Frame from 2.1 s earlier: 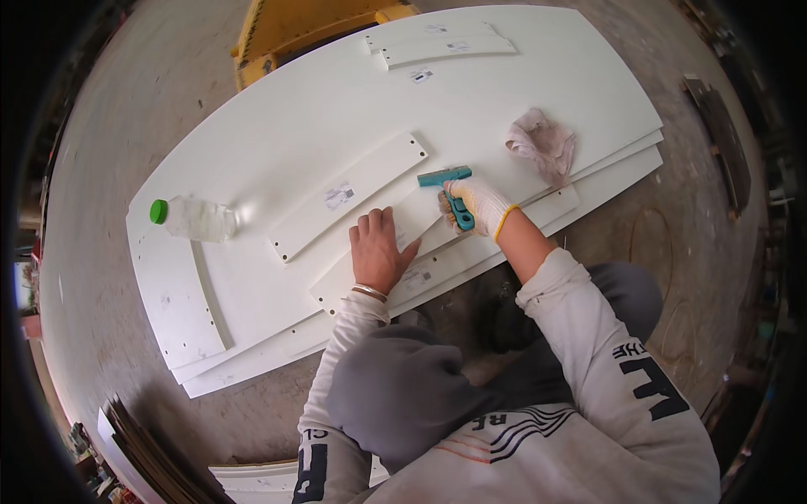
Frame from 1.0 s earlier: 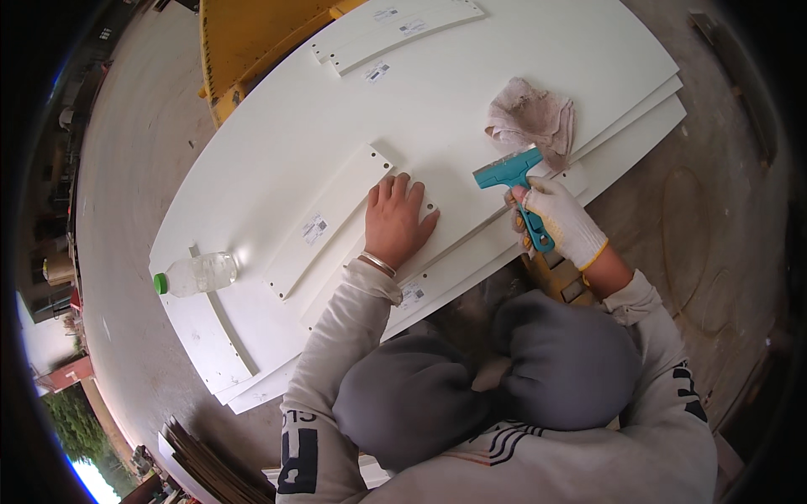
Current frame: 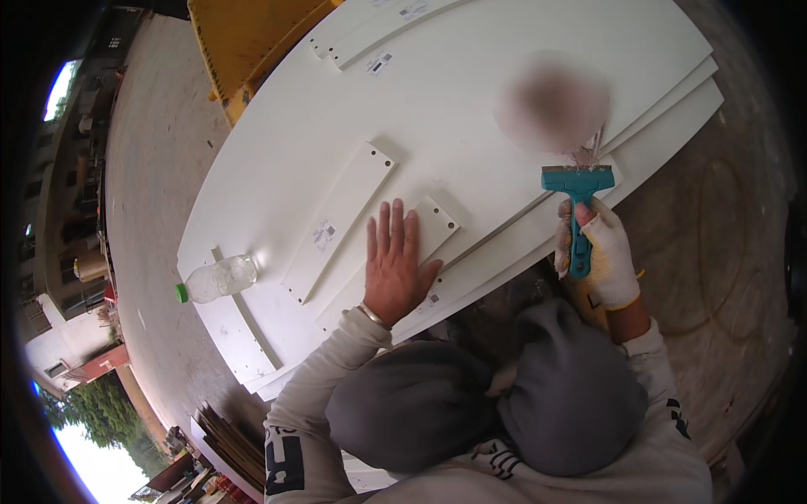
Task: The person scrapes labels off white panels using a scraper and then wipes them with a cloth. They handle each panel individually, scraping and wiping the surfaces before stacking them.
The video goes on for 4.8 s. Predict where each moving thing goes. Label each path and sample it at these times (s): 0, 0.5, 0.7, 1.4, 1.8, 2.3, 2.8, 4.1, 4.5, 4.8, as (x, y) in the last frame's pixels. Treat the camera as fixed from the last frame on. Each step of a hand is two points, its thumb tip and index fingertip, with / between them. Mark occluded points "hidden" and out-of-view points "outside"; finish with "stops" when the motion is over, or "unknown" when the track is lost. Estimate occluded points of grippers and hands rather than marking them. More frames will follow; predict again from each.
teal scraper: (579, 199) (430, 143) (476, 227) (445, 188) (562, 83) (579, 70) (559, 100) (577, 137) (544, 163) (511, 160)
white drilled panel with label: (385, 265) (350, 253) (340, 266) (325, 266) stops
white drilled panel with label: (401, 21) (401, 21) (401, 21) (401, 21) (416, 13) (497, 147) (494, 165) (485, 153) (485, 152) (491, 145)
white drilled panel with label: (363, 15) (363, 15) (363, 15) (363, 15) (386, 1) (445, 124) (444, 132) (439, 124) stops
left hand: (435, 261)/(419, 210) (377, 266)/(337, 224) (365, 276)/(325, 238) (335, 128)/(308, 95) (417, 35)/(381, 13) (487, 217)/(451, 165) (483, 230)/(453, 173) (487, 204)/(456, 157) (481, 208)/(495, 173) (482, 216)/(481, 166)
right hand: (582, 202)/(565, 212) (432, 137)/(414, 144) (476, 221)/(460, 233) (447, 178)/(424, 181) (570, 89)/(564, 75) (579, 68)/(570, 63) (553, 105)/(547, 109) (576, 142)/(566, 146) (542, 171)/(529, 168) (504, 165)/(497, 168)

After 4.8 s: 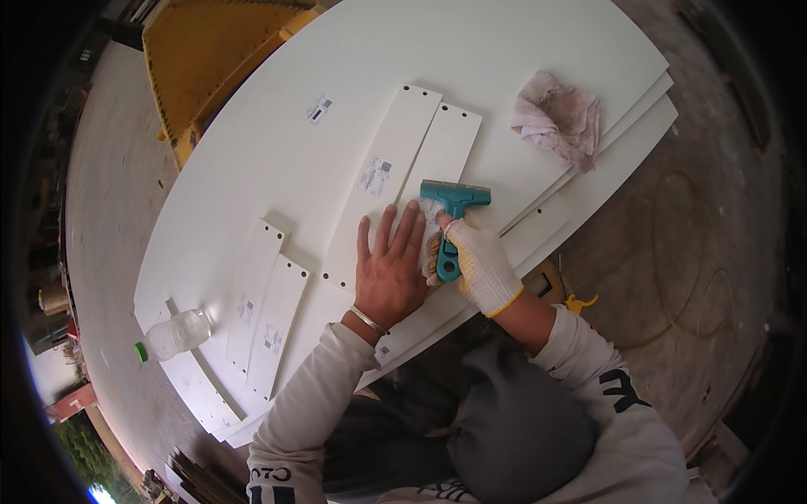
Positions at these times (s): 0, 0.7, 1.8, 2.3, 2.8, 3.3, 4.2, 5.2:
teal scraper: (453, 210) (468, 159) (502, 166) (496, 184) (485, 201) (467, 229) (427, 246) (478, 255)
white drilled panel with label: (431, 195) (427, 202) (422, 210) (425, 215) (424, 215) (424, 220) (407, 255) (438, 213)
white drilled panel with label: (377, 179) (376, 180) (388, 167) (387, 186) (385, 198) (380, 206) (415, 115) (382, 190)
left hand: (426, 267)/(422, 217) (427, 266)/(423, 220) (396, 180)/(419, 142) (422, 165)/(456, 140) (434, 165)/(452, 137) (438, 171)/(456, 134) (438, 167)/(457, 132) (450, 159)/(456, 129)
right hand: (445, 216)/(438, 219) (459, 160)/(455, 167) (525, 168)/(510, 146) (518, 172)/(496, 160) (506, 189)/(485, 177) (487, 213)/(469, 205) (433, 229)/(419, 227) (493, 291)/(479, 246)

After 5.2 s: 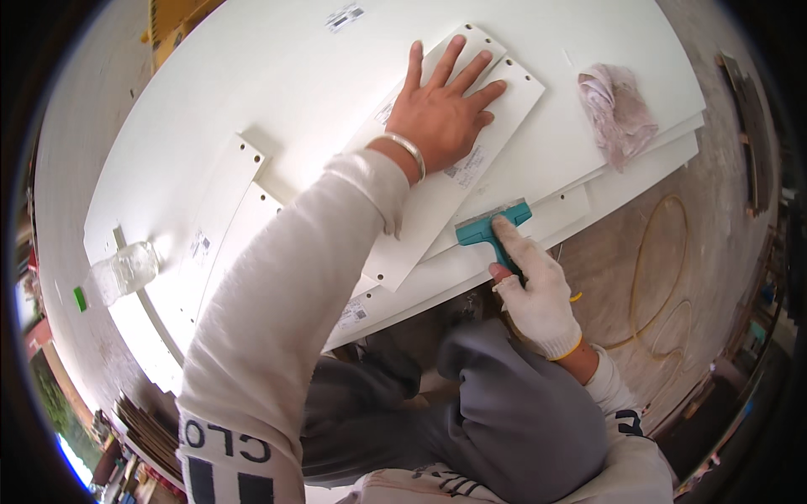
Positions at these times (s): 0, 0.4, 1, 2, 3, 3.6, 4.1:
teal scraper: (496, 229) (498, 226) (519, 189) (522, 169) (519, 160) (520, 142) (523, 147)
white drilled panel with label: (460, 170) (475, 155) stops
left hand: (486, 114)/(502, 84) (480, 87)/(479, 60) (476, 86)/(474, 57) (479, 86)/(477, 58) (479, 89)/(480, 62) stops
right hand: (502, 272)/(501, 220) (495, 271)/(491, 224) (516, 225)/(512, 184) (520, 201)/(515, 162) (517, 195)/(510, 161) (513, 169)/(510, 135) (520, 180)/(517, 144)

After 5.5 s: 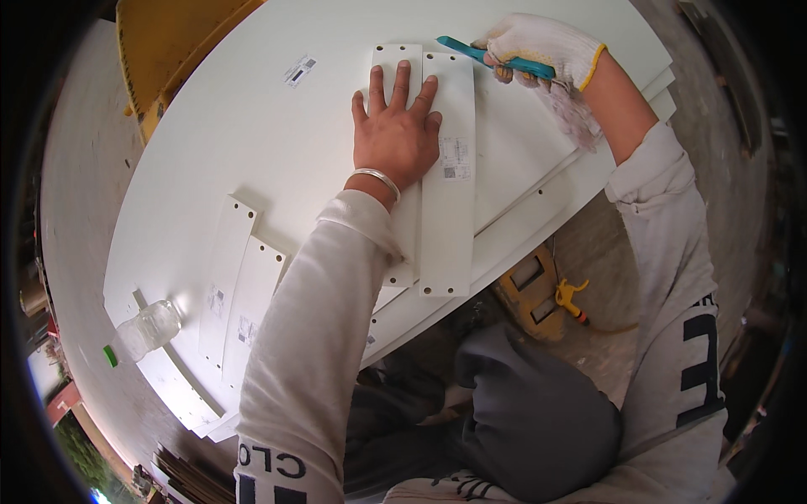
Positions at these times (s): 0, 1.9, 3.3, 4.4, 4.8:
teal scraper: (489, 57) (482, 224) (463, 283) (589, 243) (576, 228)
white drilled panel with label: (449, 169) hidden (443, 169) (435, 169) (426, 160)
white drilled panel with label: (391, 161) hidden (391, 161) (380, 159) (365, 153)
right hand: (490, 57)/(483, 65) (522, 204)/(482, 185) (502, 300)/(478, 277) (598, 253)/(587, 223) (587, 243)/(572, 207)

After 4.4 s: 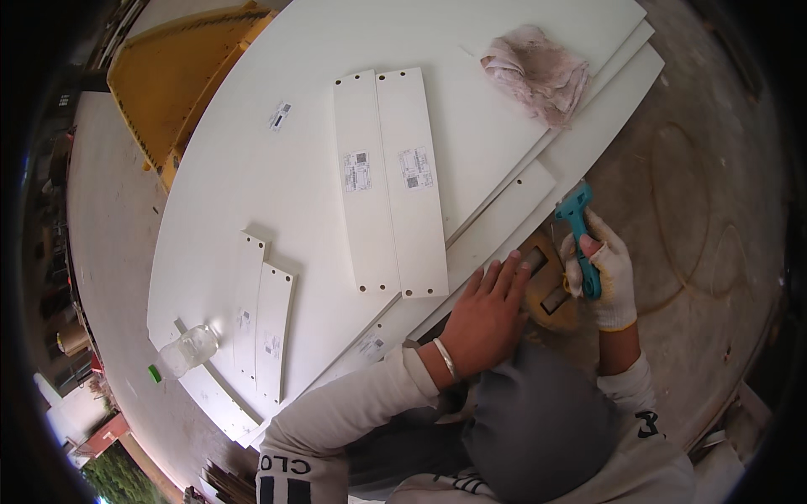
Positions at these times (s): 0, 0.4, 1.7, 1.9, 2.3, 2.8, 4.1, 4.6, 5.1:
teal scraper: (579, 227) (555, 214) (584, 175) (577, 177) (544, 105) (358, 92) (346, 80) (352, 65) (374, 60)
white drilled panel with label: (415, 180) (400, 174) (357, 155) (357, 155) (357, 155) (368, 174) (373, 175) (378, 180) (387, 175)
white drilled panel with label: (363, 180) (349, 177) stops
left hand: (519, 314)/(518, 263) (423, 266)/(417, 216) (488, 93)/(487, 51) (482, 82)/(480, 52) (507, 270)/(526, 245) (421, 209)/(364, 168) (421, 209)/(366, 166) (431, 208)/(376, 178) (421, 204)/(347, 178)
right hand: (587, 236)/(576, 206) (568, 227)/(555, 193) (607, 195)/(593, 159) (605, 195)/(590, 158) (554, 134)/(549, 88) (401, 92)/(382, 78) (382, 67)/(360, 64) (379, 69)/(366, 37) (404, 71)/(390, 38)

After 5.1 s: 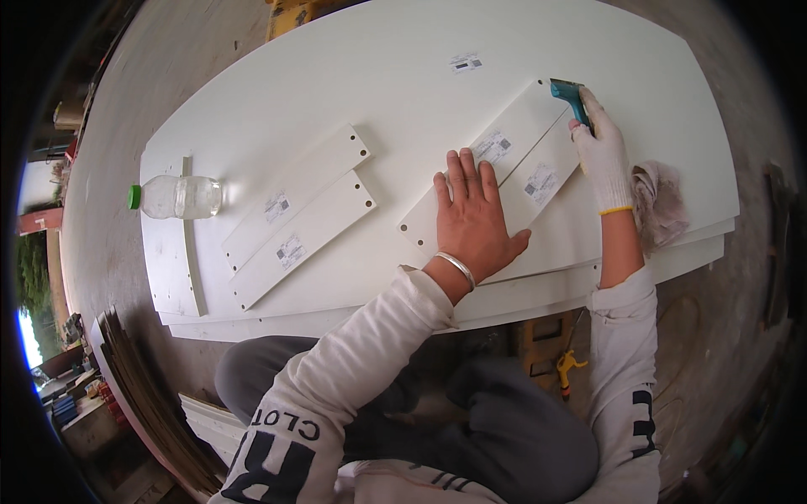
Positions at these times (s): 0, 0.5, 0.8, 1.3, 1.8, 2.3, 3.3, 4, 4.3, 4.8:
teal scraper: (570, 98) (689, 250) (691, 168) (685, 150) stops
pinkish cloth: (658, 202) (658, 202) (658, 202) (655, 196) (693, 274) (656, 329) (321, 237) (308, 224) (264, 258) (385, 238)
clear bottle with green cap: (179, 197) (179, 197) (179, 197) (179, 197) (179, 197) (179, 197) (178, 187) (146, 197) (161, 234) (203, 191)
white drilled panel with label: (531, 192) (520, 196) (519, 205) (504, 213) (516, 207) stops
white drilled panel with label: (479, 157) (483, 153) (489, 158) (479, 176) (502, 181) stops
left hand: (515, 228)/(474, 162) (484, 231)/(480, 173) (493, 235)/(485, 185) (486, 236)/(489, 187) (428, 215)/(424, 149) (341, 239)/(304, 196) (197, 180)/(179, 168) (191, 177)/(197, 168) (192, 218)/(196, 206) (227, 185)/(206, 175)
right hand: (573, 120)/(580, 89) (675, 260)/(693, 248) (691, 181)/(698, 173) (635, 196)/(649, 174) (708, 269)/(701, 241) (702, 188)/(675, 141) (371, 205)/(374, 167) (353, 181)/(338, 162) (329, 193)/(313, 180) (514, 159)/(490, 137)

